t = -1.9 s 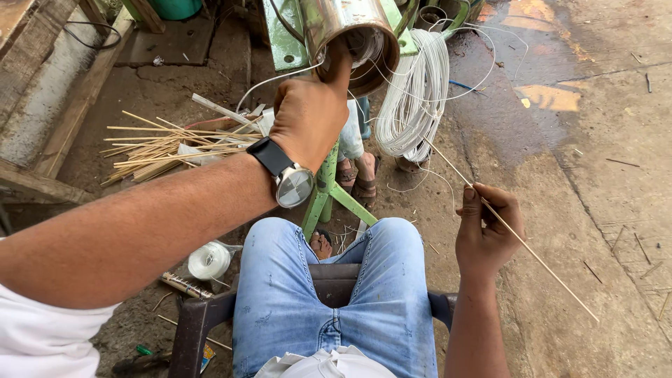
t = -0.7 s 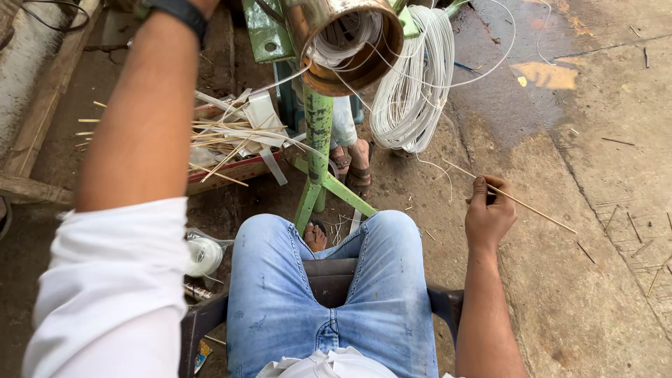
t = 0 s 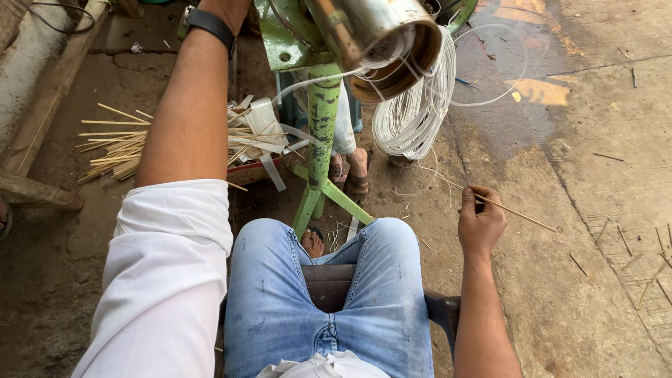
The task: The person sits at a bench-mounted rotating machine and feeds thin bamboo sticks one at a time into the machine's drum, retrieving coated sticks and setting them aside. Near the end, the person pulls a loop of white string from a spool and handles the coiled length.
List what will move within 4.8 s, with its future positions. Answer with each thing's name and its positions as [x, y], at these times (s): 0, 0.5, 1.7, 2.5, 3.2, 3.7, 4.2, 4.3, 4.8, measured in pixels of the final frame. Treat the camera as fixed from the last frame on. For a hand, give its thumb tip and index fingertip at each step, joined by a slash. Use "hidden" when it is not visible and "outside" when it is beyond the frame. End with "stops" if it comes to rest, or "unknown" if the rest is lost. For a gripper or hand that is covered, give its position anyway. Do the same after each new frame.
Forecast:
steel cylindrical motor housing on green swivel mount: hidden [413, 7] [396, 13] [397, 15] [401, 22] stops
thin bamboo stick: [494, 202] [495, 199] [505, 121] [465, 93] [520, 91] [490, 69] [507, 86] [504, 91] [530, 74]
coil of white wire: hidden [408, 72] [267, 59] stops
right hand: [468, 187]/[471, 189] [469, 178]/[470, 179] [456, 69]/[462, 85] [416, 55]/[421, 58] [452, 63]/[461, 68] [438, 38]/[446, 51] [440, 43]/[450, 54] [437, 45]/[450, 57] [448, 36]/[454, 44]

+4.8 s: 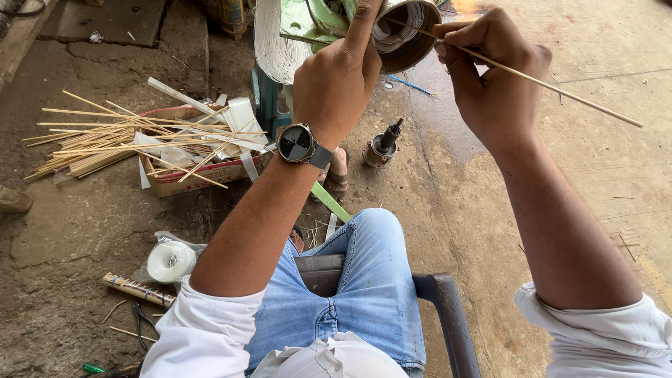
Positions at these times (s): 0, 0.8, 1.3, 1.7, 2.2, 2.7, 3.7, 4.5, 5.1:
steel cylindrical motor housing on green swivel mount: [400, 25] [402, 28] [387, 30] [387, 34] [405, 25] [391, 33] [370, 41] [370, 43] [370, 49]
thin bamboo stick: [512, 71] [451, 109] [449, 109] [443, 102] [436, 125] [424, 114] [394, 87] [390, 80] [397, 83]
left hand: [372, 48]/outside [371, 47]/outside [374, 51]/outside [377, 51]/outside [371, 56]/[375, 8] [353, 49]/[366, 15] [355, 44]/[363, 18] [355, 47]/[360, 27] [351, 48]/[353, 34]
right hand: [445, 37]/[450, 44] [413, 52]/[426, 64] [399, 35]/[412, 38] [410, 28]/[412, 31] [406, 83]/[417, 92] [402, 78]/[403, 73] [389, 52]/[393, 55] [390, 53]/[385, 38] [386, 52]/[387, 42]

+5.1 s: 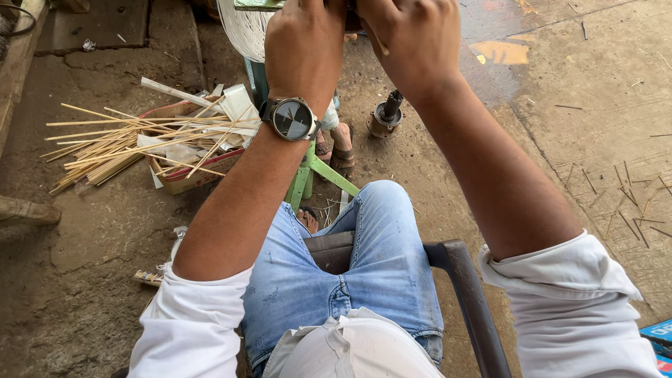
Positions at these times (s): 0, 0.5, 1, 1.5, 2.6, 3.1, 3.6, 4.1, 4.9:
steel cylindrical motor housing on green swivel mount: [351, 13] outside outside outside hidden outside outside [310, 1] outside
thin bamboo stick: [382, 46] [389, 17] outside [419, 172] [367, 211] [424, 176] [412, 181] [449, 159] [371, 43]
coil of white wire: [243, 31] [243, 31] [243, 31] [243, 31] hidden hidden hidden [259, 23] [254, 25]
left hand: [331, 15]/outside [327, 16]/outside [326, 14]/outside [314, 30]/outside unknown
right hand: [365, 13]/[364, 2] outside outside [402, 178]/[402, 174] [384, 196]/[386, 194] [458, 168]/[458, 170] [444, 171]/[443, 171] [497, 150]/[499, 150] [410, 87]/[421, 98]

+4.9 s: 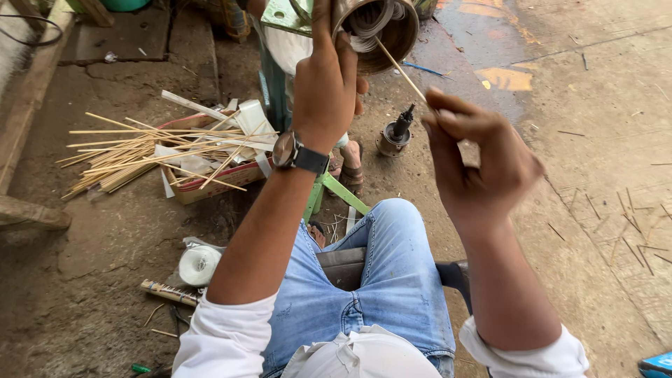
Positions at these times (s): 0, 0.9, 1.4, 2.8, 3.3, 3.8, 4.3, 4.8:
steel cylindrical motor housing on green swivel mount: [376, 25] [393, 29] [398, 28] [371, 32] [385, 21] [380, 15] [383, 7] [380, 12]
thin bamboo stick: [402, 70] [394, 54] [408, 48] [382, 59] hidden hidden hidden hidden
left hand: [347, 42]/outside [369, 51]/[334, 4] [373, 53]/[339, 5] [372, 48]/[347, 15] [358, 42]/outside stops
right hand: [437, 112]/[448, 123] [397, 46]/[401, 48] [413, 40]/[415, 42] [384, 46]/[380, 28] [379, 76]/[390, 80] [377, 32]/[388, 42] [373, 30]/[388, 26] [371, 16]/[380, 11]

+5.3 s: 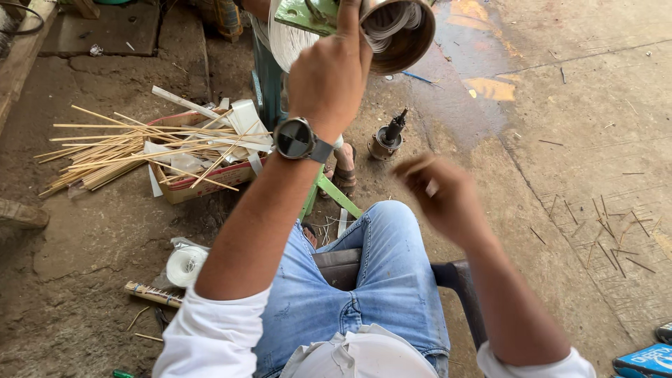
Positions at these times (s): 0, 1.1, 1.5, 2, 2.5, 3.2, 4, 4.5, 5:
steel cylindrical motor housing on green swivel mount: [395, 27] [370, 24] [369, 20] [365, 0] outside outside outside [352, 2] [355, 1]
thin bamboo stick: [413, 168] [360, 255] [346, 278] stops
left hand: [364, 38]/outside [390, 81]/[368, 40] [364, 86]/[351, 39] [330, 65]/[336, 13] [316, 39]/[327, 15] [325, 67]/[322, 30] [323, 62]/[312, 36] [322, 71]/[312, 53] [347, 63]/[345, 40]
right hand: [405, 176]/[401, 171] [339, 264]/[336, 264] [365, 206]/[361, 188] [376, 53]/[375, 8] [366, 57]/outside [367, 62]/[363, 24] [368, 60]/[366, 18] [354, 74]/[364, 17] [377, 70]/[367, 25]

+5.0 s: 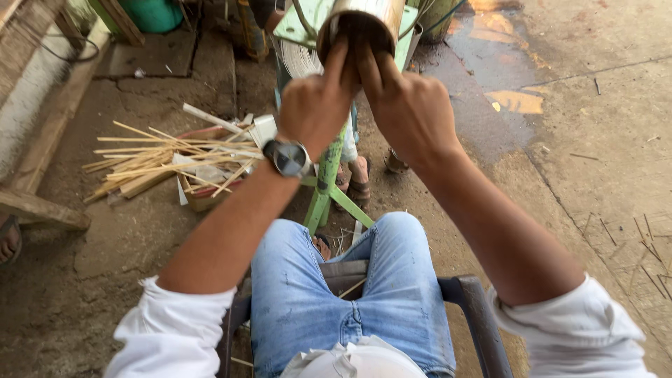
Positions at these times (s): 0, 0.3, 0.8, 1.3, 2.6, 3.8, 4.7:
steel cylindrical motor housing on green swivel mount: [359, 23] [369, 27] [345, 15] outside [368, 10] [393, 4] [386, 31]
coil of white wire: [300, 61] [301, 64] [354, 68] [397, 71] [417, 118] stops
left hand: [354, 80]/[351, 59] [401, 71]/[378, 69] [282, 31]/[278, 24] outside [356, 72]/[353, 56] [379, 64]/[386, 18] [311, 183]/[322, 165]
right hand: [381, 86]/[369, 45] [409, 149]/[423, 110] [532, 196]/[556, 179] [464, 95]/[485, 62] [377, 97]/[380, 54] [408, 108]/[408, 77] [491, 195]/[492, 191]

